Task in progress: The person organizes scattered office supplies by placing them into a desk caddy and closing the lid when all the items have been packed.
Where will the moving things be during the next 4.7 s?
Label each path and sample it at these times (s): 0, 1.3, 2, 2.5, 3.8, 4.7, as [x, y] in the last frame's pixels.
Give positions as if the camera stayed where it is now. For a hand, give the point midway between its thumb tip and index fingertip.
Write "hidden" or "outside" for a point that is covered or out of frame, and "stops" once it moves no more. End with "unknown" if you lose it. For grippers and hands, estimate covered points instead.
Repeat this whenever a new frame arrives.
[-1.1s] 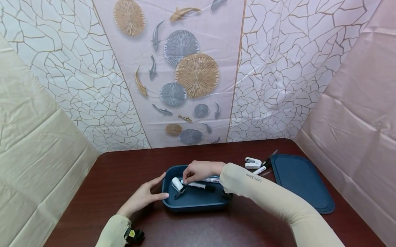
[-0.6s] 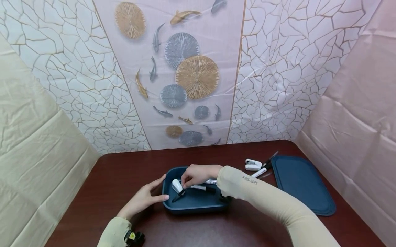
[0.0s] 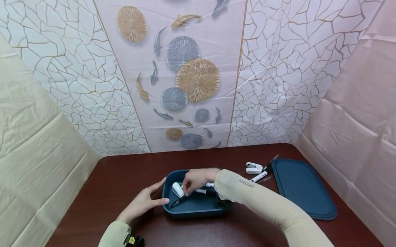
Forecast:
right hand: [190, 193] [191, 196] [193, 197] [194, 195] [201, 169] [230, 163]

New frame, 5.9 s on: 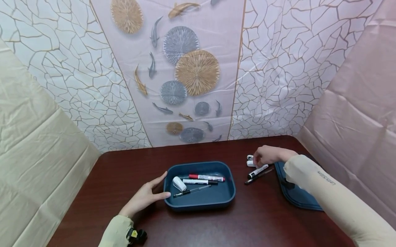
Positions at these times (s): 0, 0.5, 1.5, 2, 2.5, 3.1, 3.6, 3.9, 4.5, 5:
clear pen with black grip: [259, 176] [259, 176] [258, 177] [259, 179] [259, 179] [257, 175] [256, 168] [257, 162] [253, 158] [248, 155]
right hand: [259, 166] [262, 172] [264, 175] [263, 178] [262, 178] [260, 175] [260, 168] [259, 162] [256, 159] [251, 156]

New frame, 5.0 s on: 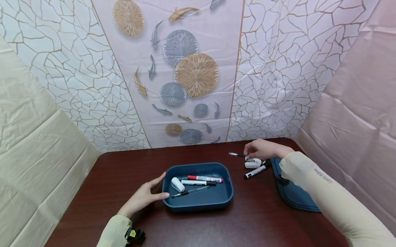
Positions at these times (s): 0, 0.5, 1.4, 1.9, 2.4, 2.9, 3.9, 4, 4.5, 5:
clear pen with black grip: [246, 156] [234, 152] [210, 154] [203, 158] [199, 166] [198, 173] [196, 182] [195, 184] [194, 189] [198, 191]
right hand: [249, 157] [237, 153] [213, 155] [206, 159] [203, 167] [201, 173] [199, 182] [198, 183] [202, 186] [203, 189]

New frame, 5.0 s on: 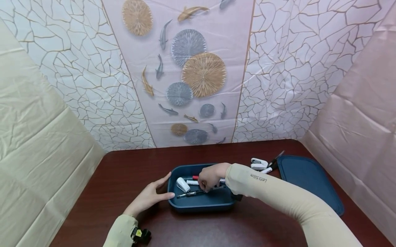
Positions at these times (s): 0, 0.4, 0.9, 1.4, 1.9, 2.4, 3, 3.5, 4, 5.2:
clear pen with black grip: [204, 191] [204, 192] [205, 193] [204, 197] [209, 203] hidden hidden hidden hidden hidden
right hand: [209, 190] [208, 192] [210, 193] [209, 192] [219, 171] [241, 162] [257, 164] [265, 169] [266, 173] [270, 171]

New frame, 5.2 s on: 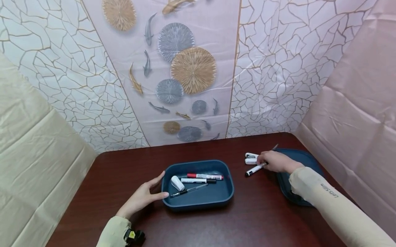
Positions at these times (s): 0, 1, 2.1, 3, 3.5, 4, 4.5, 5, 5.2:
white marker with black cap: [258, 167] [253, 169] [250, 169] [246, 158] [237, 147] [227, 141] [217, 145] [198, 152] [194, 157]
right hand: [264, 166] [258, 168] [253, 169] [250, 158] [240, 147] [233, 142] [222, 145] [205, 152] [200, 156]

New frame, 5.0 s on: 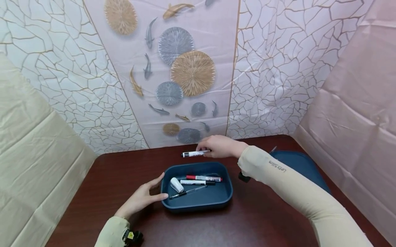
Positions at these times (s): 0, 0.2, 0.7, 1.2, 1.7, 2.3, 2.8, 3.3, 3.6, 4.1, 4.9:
white marker with black cap: [197, 153] [193, 158] [189, 168] [193, 177] [198, 183] [200, 188] stops
right hand: [204, 153] [199, 157] [194, 167] [199, 176] [203, 183] [204, 187] [203, 189] [203, 188] [204, 182] [206, 169] [231, 140]

